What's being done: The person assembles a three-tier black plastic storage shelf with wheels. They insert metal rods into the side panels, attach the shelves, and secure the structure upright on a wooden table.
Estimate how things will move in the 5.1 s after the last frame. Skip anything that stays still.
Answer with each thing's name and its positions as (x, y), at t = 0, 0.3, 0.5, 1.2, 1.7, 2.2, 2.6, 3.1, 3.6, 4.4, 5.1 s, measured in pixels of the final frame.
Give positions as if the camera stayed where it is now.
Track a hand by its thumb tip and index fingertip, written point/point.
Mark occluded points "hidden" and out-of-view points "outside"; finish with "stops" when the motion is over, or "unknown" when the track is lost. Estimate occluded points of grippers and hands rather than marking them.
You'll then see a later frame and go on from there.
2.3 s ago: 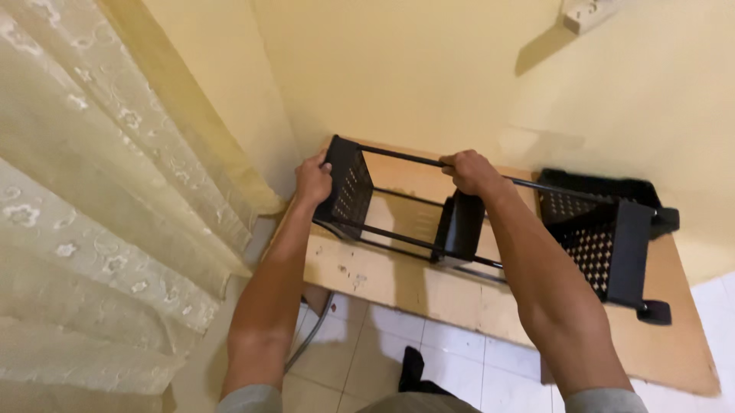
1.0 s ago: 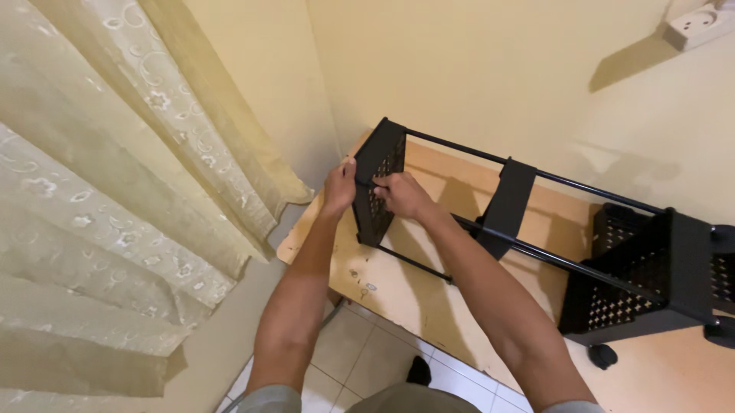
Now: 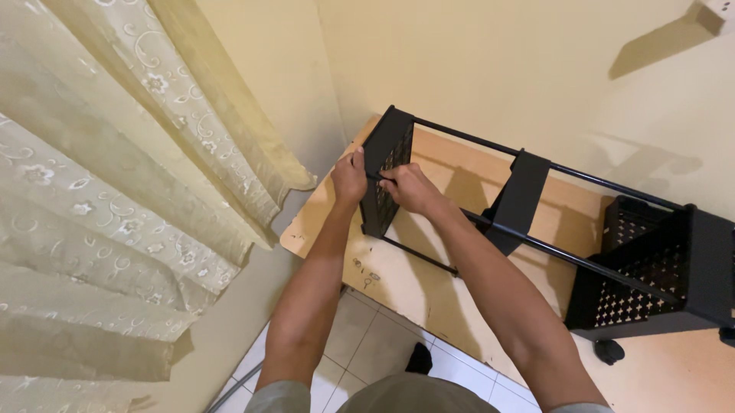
black three-tier wheeled shelf: (514, 206) (516, 206) (515, 206) (506, 201) (470, 230) (495, 197) (512, 172) (537, 162) (544, 178) (530, 169) (527, 184)
left hand: (358, 148)/(360, 162) (358, 147)/(360, 156) (364, 148)/(365, 157) (353, 201)/(351, 205) (394, 263)/(393, 263) (399, 227)/(383, 216) (388, 177)/(367, 153) (406, 152)/(387, 117) (438, 167)/(431, 137) (436, 188)/(434, 177) (439, 210)/(439, 203)
right hand: (382, 182)/(382, 173) (381, 183)/(384, 178) (382, 182)/(393, 185) (417, 179)/(431, 181) (388, 203)/(406, 204) (432, 169)/(444, 166) (564, 108)/(560, 108) (713, 116)/(657, 138) (695, 154)/(644, 164) (655, 170)/(637, 169) (633, 183)/(649, 163)

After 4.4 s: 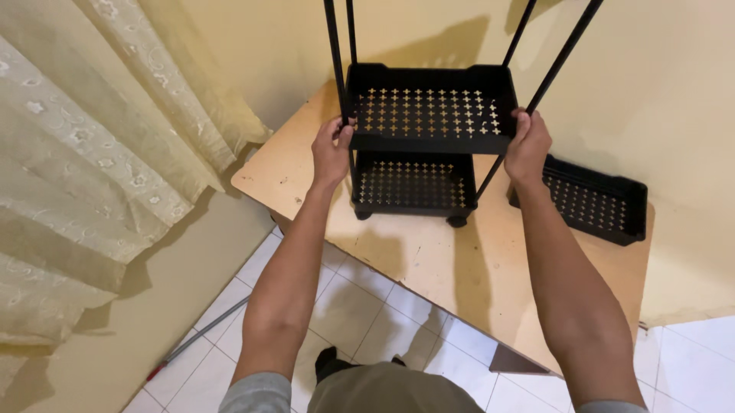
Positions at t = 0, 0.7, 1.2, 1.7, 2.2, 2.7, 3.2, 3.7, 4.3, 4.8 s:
black three-tier wheeled shelf: (427, 112) (423, 124) (429, 120) (427, 120) (423, 121) (423, 120) (421, 121) (424, 122) (432, 113) (419, 172)
left hand: (350, 128)/(350, 119) (345, 142)/(350, 139) (346, 143)/(348, 139) (357, 144)/(346, 140) (353, 143)/(349, 140) (351, 141)/(349, 139) (349, 141)/(346, 139) (343, 135)/(341, 135) (339, 142)/(344, 140) (363, 205)/(368, 210)
right hand: (526, 113)/(517, 115) (513, 127)/(525, 109) (518, 127)/(525, 113) (513, 127)/(521, 122) (509, 129)/(517, 124) (507, 131)/(516, 121) (507, 129)/(515, 123) (509, 131)/(507, 134) (476, 95)/(492, 99) (383, 141)/(396, 136)

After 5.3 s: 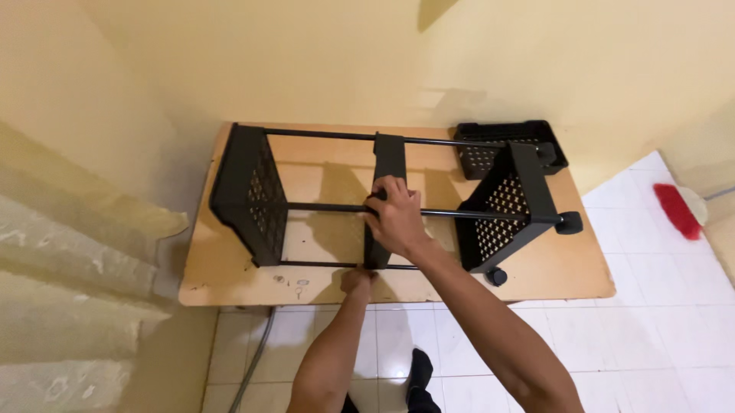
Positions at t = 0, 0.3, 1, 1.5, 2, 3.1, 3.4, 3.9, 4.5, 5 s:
black metal rod: hidden hidden hidden hidden hidden hidden hidden (510, 136) (625, 310) outside
left hand: (360, 255)/(369, 263) (369, 259)/(374, 263) (412, 261)/(414, 262) (514, 264)/(513, 264) (536, 206)/(533, 207) (551, 236)/(547, 238) (557, 246)/(552, 246) (610, 200)/(596, 199) (693, 317)/(672, 314) outside
right hand: (363, 217)/(369, 208) (379, 225)/(384, 213) (520, 205)/(519, 201) (583, 201)/(577, 201) (578, 182)/(575, 183) (522, 169)/(511, 168) (515, 179)/(511, 178) (532, 144)/(536, 161) (586, 266)/(581, 275) (575, 378)/(583, 379)

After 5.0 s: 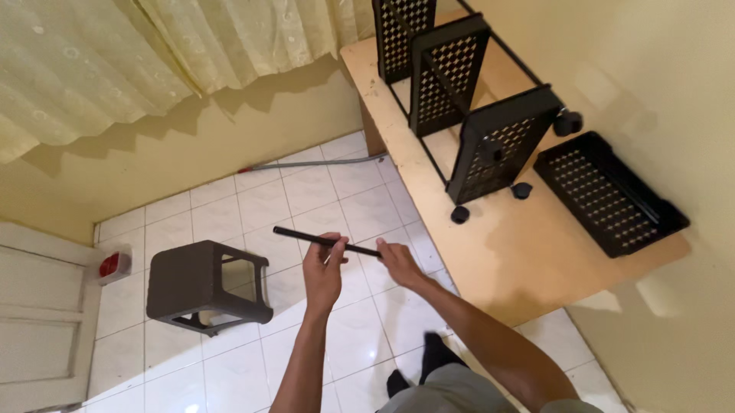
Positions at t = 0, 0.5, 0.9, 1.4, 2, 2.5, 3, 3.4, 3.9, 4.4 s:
black three-tier wheeled shelf: (446, 78) (446, 78) (446, 78) (446, 78) (451, 58) (466, 81) (460, 59) (460, 79) (474, 90) (486, 100)
black metal rod: (328, 242) (316, 181) (289, 117) (279, 74) (317, 23) (371, 16) (389, 3) (396, 3) (395, 8) (375, 20)
left hand: (342, 242)/(339, 236) (334, 180)/(332, 176) (310, 120)/(310, 118) (291, 76)/(294, 79) (324, 24)/(328, 28) (379, 17)/(382, 23) (395, 4)/(397, 12) (402, 9)/(404, 14) (400, 5)/(405, 16) (377, 8)/(395, 25)
right hand: (379, 239)/(385, 264) (365, 183)/(369, 207) (339, 127)/(341, 148) (369, 38)/(374, 35) (419, 30)/(425, 35) (449, 67)/(453, 75) (428, 5)/(456, 10) (426, 26)/(463, 13) (436, 41)/(473, 26) (441, 54)/(476, 41)

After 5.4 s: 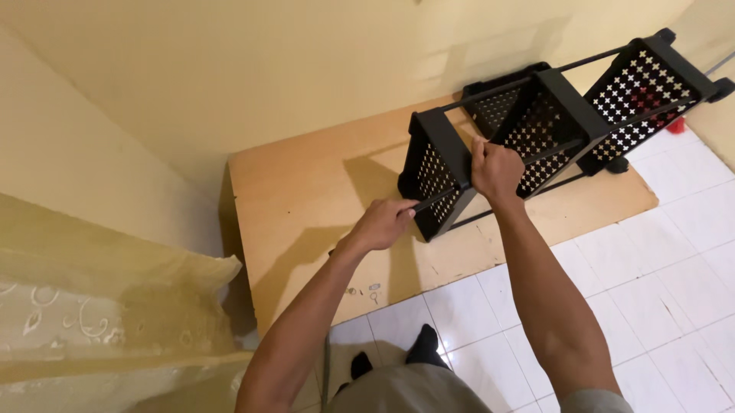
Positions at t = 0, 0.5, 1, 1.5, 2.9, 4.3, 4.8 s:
black three-tier wheeled shelf: (549, 128) (544, 136) (540, 144) (543, 155) (551, 151) stops
black metal rod: (395, 219) (392, 226) (390, 226) (392, 228) (381, 216) stops
left hand: (411, 211)/(419, 204) (409, 218)/(418, 210) (417, 212)/(409, 221) (423, 215)/(415, 223) (418, 200)/(401, 214) stops
right hand: (477, 134)/(480, 151) (474, 140)/(474, 159) (467, 184)/(464, 169) (445, 207)/(458, 184) (442, 205)/(452, 182) (443, 199)/(448, 179) (443, 198)/(447, 180)

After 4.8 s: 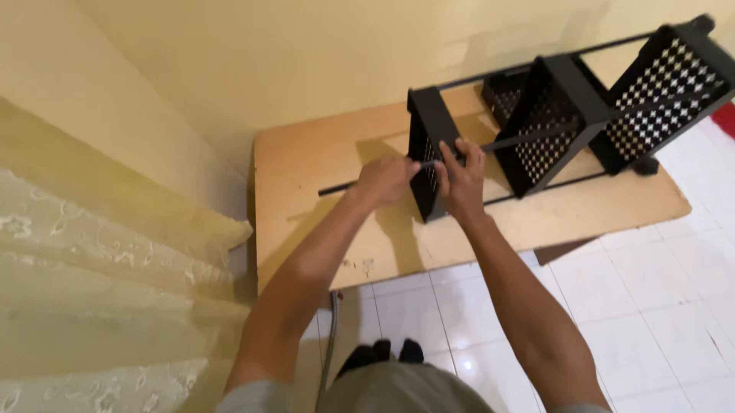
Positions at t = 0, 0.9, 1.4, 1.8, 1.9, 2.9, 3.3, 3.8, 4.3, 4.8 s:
black three-tier wheeled shelf: (551, 128) (553, 111) (553, 111) (553, 111) (553, 111) (553, 111) (587, 67) (602, 89) (594, 94) (577, 118)
black metal rod: (380, 178) (390, 180) (384, 153) stops
left hand: (416, 168)/(402, 178) (447, 179)/(445, 174) (497, 250)/(494, 249) (522, 254)/(514, 254) (526, 248)/(518, 248) (659, 92)/(650, 94) (727, 49)/(716, 46) outside/(721, 38) (707, 21)/(678, 22) (645, 24)/(622, 35)
right hand: (438, 163)/(442, 145) (481, 222)/(480, 205) (574, 267)/(572, 264) (610, 273)/(605, 271) (611, 264)/(604, 261) (641, 122)/(630, 126) (636, 94)/(625, 99) (602, 95)/(593, 96) (561, 92)/(556, 93) (543, 97)/(536, 99)

